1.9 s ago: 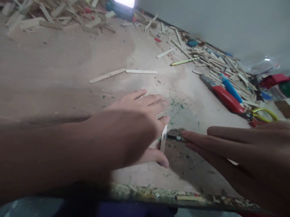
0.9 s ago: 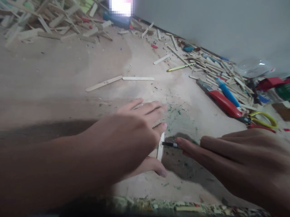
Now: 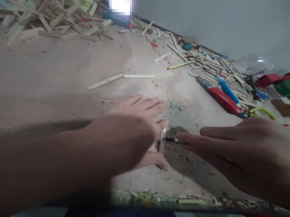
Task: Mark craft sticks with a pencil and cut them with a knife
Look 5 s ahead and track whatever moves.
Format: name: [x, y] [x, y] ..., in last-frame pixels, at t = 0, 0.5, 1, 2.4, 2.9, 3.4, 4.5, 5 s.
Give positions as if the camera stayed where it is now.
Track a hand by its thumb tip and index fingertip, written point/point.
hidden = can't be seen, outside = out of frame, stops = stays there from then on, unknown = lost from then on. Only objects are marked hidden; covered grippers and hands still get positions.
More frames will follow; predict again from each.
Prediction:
craft knife: [177, 140] [177, 142] [178, 142] hidden [177, 145] [177, 148] [177, 144] [176, 144]
right hand: [202, 141]/[197, 157] [204, 145]/[178, 143] [199, 145]/[177, 141] unknown

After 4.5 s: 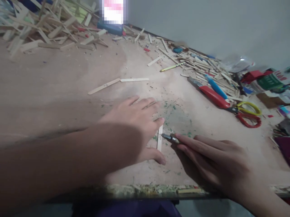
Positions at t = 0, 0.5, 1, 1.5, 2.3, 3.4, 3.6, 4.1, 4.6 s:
craft knife: [174, 140] [174, 140] [174, 138] [172, 137] [174, 140] [158, 106] [163, 116] [168, 106] [172, 98]
wooden craft stick: [160, 138] [160, 138] [159, 137] [159, 138] [159, 139] [138, 137] [134, 137] hidden hidden
left hand: [166, 159]/[159, 121] [165, 160]/[158, 121] [163, 160]/[158, 121] [163, 160]/[159, 121] [161, 161]/[158, 121] [121, 129]/[120, 122] [134, 133]/[128, 126] unknown
right hand: [182, 146]/[173, 137] [180, 148]/[171, 138] [181, 143]/[170, 137] [180, 142]/[170, 134] [182, 143]/[171, 138] [154, 106]/[165, 121] [159, 114]/[167, 127] unknown

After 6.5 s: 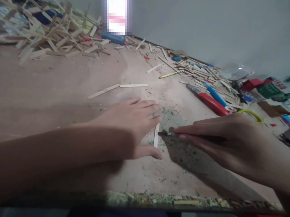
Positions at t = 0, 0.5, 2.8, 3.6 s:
right hand: [181, 135]/[169, 137] [181, 133]/[168, 139] [187, 136]/[177, 146] [184, 139]/[173, 137]

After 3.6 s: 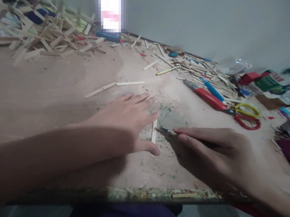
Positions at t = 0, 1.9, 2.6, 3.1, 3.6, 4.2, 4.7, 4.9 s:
right hand: [181, 135]/[171, 132] [176, 131]/[168, 132] [178, 131]/[169, 130] [176, 132]/[168, 130] [176, 133]/[168, 131] [175, 133]/[166, 130] [174, 133]/[165, 128] [174, 133]/[164, 128]

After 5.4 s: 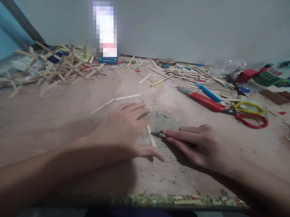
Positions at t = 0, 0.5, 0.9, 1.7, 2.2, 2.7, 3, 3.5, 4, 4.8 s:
craft knife: [163, 136] [166, 134] [164, 136] [164, 137] [164, 137] [163, 137] [165, 139] [166, 139] [166, 141] [165, 142]
left hand: [161, 154]/[148, 125] [142, 130]/[147, 137] [144, 129]/[147, 138] [144, 129]/[149, 139] [143, 129]/[149, 138] [142, 129]/[148, 138] [143, 136]/[147, 142] [151, 158]/[147, 155] [152, 164]/[158, 129] [151, 164]/[157, 129]
right hand: [170, 136]/[161, 136] [174, 135]/[165, 134] [170, 138]/[163, 136] [169, 138]/[163, 141] [171, 138]/[163, 138] [169, 139]/[162, 140] [172, 139]/[163, 139] [173, 141]/[163, 142] [172, 142]/[164, 143] [171, 144]/[163, 142]

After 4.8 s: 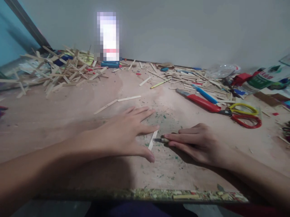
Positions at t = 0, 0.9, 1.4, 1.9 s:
right hand: [170, 142]/[163, 140] [170, 143]/[163, 141] [171, 142]/[164, 141] [175, 138]/[166, 138]

